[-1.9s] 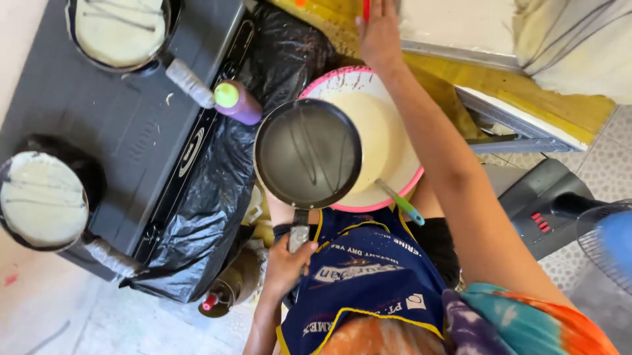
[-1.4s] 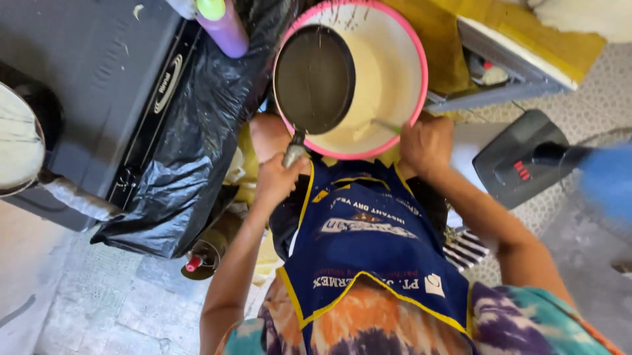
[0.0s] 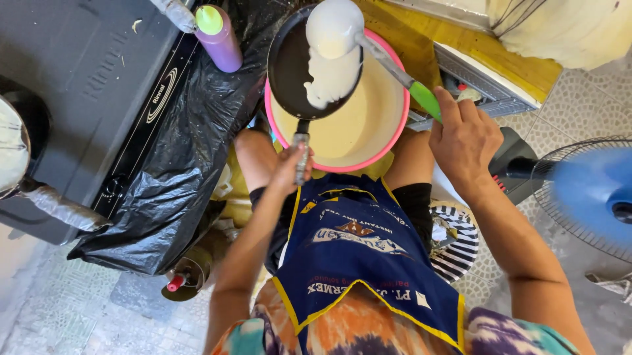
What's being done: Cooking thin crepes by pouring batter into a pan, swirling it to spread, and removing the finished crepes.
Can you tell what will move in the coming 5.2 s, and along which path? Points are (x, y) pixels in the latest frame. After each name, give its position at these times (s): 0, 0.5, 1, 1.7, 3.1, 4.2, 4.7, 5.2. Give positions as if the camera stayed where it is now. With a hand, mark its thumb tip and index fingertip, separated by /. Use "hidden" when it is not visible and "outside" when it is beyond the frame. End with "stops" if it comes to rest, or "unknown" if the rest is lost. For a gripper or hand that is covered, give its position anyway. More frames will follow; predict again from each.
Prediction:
black frying pan with wrapped handle: (314, 63) (369, 63) (389, 87) (387, 88) (356, 66) (318, 54) (262, 4) outside
black frying pan with wrapped handle: (175, 13) (175, 13) (175, 13) (175, 13) (175, 13) (175, 13) outside outside
ladle with green handle: (380, 57) (387, 87) (430, 78) (435, 82) (401, 107) (364, 129) (373, 148) (373, 148)
left hand: (302, 142)/(310, 152) (342, 117)/(341, 136) (348, 151)/(338, 161) (343, 158)/(338, 168) (329, 139)/(320, 148) (296, 133)/(284, 135) (248, 107)/(256, 124) outside
right hand: (442, 115)/(439, 85) (442, 141)/(440, 113) (459, 140)/(469, 116) (466, 147)/(476, 120) (438, 163)/(446, 138) (344, 117)/(347, 104) outside outside

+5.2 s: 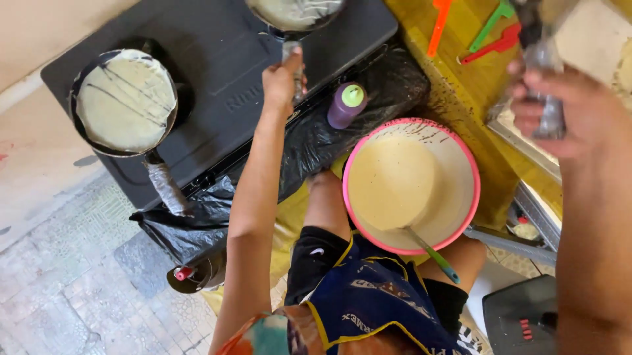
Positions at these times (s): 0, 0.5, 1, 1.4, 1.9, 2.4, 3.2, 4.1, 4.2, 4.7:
black frying pan with wrapped handle: (294, 8) outside (294, 128) stops
black frying pan with wrapped handle: (543, 15) outside outside (579, 155) (276, 134) (259, 206) (427, 260) (210, 213) (251, 212) (399, 238)
purple squeeze bottle with green cap: (347, 106) (347, 106) (347, 106) (347, 106) (347, 106) (363, 133) (488, 279) (334, 153) (342, 147) (336, 160)
left hand: (296, 50)/(301, 67) (300, 58)/(314, 72) (287, 182)/(283, 199) (386, 212)/(388, 199) (346, 238)/(339, 227) (282, 294)/(278, 306) (388, 308)/(377, 311) (262, 313)/(257, 316) (277, 321)/(271, 319) (353, 277)/(333, 278)
right hand: (534, 83)/(514, 70) outside/(624, 233) outside outside (352, 213)/(352, 224) (349, 131)/(375, 115) (467, 281)/(486, 259) (321, 159)/(349, 137) (325, 167)/(363, 141) (468, 287)/(466, 286)

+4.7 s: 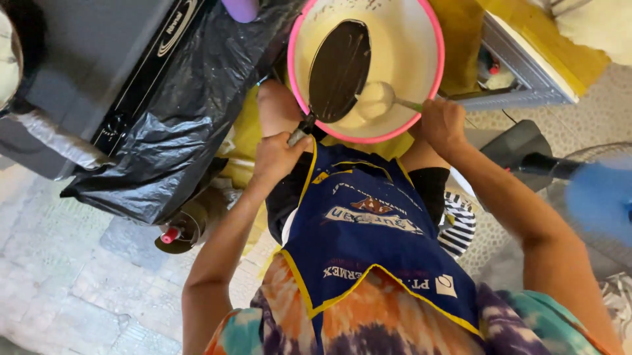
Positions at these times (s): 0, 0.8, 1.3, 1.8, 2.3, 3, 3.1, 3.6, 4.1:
black frying pan with wrapped handle: (339, 71) (344, 26) (332, 16) (399, 51) (418, 54) (371, 77) (366, 74) (349, 42) outside
black frying pan with wrapped handle: (7, 59) (7, 59) (7, 59) (7, 59) (7, 59) (7, 59) (7, 59) (7, 59) outside
ladle with green handle: (397, 101) (405, 48) (410, 16) (430, 48) (472, 53) (397, 126) (394, 123) hidden hidden
left hand: (308, 141)/(289, 152) (311, 91)/(306, 111) (320, 111)/(326, 125) (360, 91)/(351, 115) (361, 130)/(351, 142) (309, 124)/(304, 125) (310, 125)/(306, 128) (327, 125)/(321, 119) (146, 130)/(159, 134)
right hand: (432, 115)/(430, 115) (464, 94)/(465, 63) (466, 74)/(476, 39) (469, 109)/(482, 79) (495, 117)/(511, 93) (420, 127)/(438, 125) (414, 120)/(429, 113) (292, 139)/(288, 120) outside

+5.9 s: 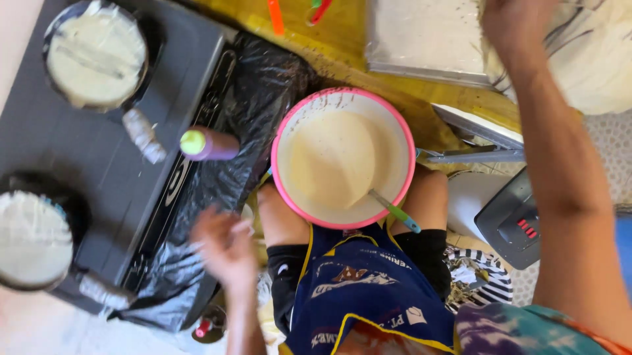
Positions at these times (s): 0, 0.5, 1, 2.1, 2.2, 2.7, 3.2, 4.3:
black frying pan with wrapped handle: hidden (137, 198) (273, 185) (272, 161) (195, 192) (252, 175) (333, 162) (314, 145)
ladle with green handle: (393, 210) (393, 210) (393, 210) (393, 210) (393, 210) (400, 198) (406, 186) (354, 170)
purple squeeze bottle with green cap: (208, 144) (208, 144) (308, 151) (350, 151) (286, 150) (217, 159) stops
left hand: (239, 226)/(225, 217) (237, 270)/(224, 264) (274, 287)/(275, 298) (281, 279)/(283, 282) (252, 301)/(254, 300) (269, 291)/(266, 299) (303, 239)/(288, 250) (299, 223)/(311, 235)

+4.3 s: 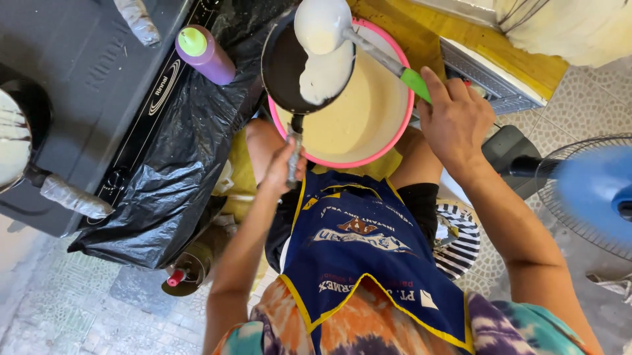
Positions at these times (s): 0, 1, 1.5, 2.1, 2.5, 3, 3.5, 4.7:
black frying pan with wrapped handle: (136, 20) (136, 20) (136, 20) (136, 20) (136, 20) (136, 20) (136, 20) outside
black frying pan with wrapped handle: (307, 61) (378, 85) (388, 81) (371, 83) (354, 88) (352, 81) (315, 52) outside
ladle with green handle: (373, 52) (421, 80) (415, 79) (421, 81) (381, 133) (380, 141) (398, 167) (398, 167)
left hand: (291, 133)/(301, 149) (337, 148)/(328, 160) (340, 154)/(333, 166) (327, 154)/(322, 167) (290, 143)/(275, 140) (292, 142)/(287, 142) (306, 136)/(306, 153) outside
right hand: (429, 95)/(425, 70) (447, 129)/(457, 107) (451, 131)/(461, 105) (450, 128)/(462, 108) (407, 143)/(415, 142) (402, 142)/(400, 145) outside/(167, 5) outside

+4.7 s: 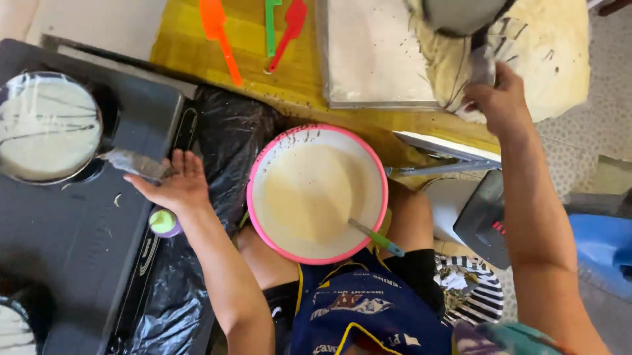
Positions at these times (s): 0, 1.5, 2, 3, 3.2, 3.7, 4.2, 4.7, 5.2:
black frying pan with wrapped handle: (466, 12) outside (304, 262) (291, 261) (253, 275) (182, 300) (154, 328) (289, 243) (290, 233)
black frying pan with wrapped handle: (47, 128) (49, 218) hidden hidden hidden hidden hidden hidden hidden
purple squeeze bottle with green cap: (166, 223) (168, 237) (369, 238) (364, 232) (334, 277) (262, 265) (220, 262) (185, 260) (185, 260)
left hand: (131, 181)/(167, 161) outside (308, 339)/(310, 342) (299, 339)/(304, 346) (278, 354)/outside outside outside (286, 312)/(282, 319) (280, 291)/(269, 296)
right hand: (473, 89)/(475, 69) (177, 262)/(172, 211) (354, 250)/(358, 212) (345, 246)/(367, 212) (312, 293)/(322, 248) (244, 278)/(247, 241) (247, 257)/(240, 228) (396, 235)/(395, 232) (429, 256)/(422, 237)

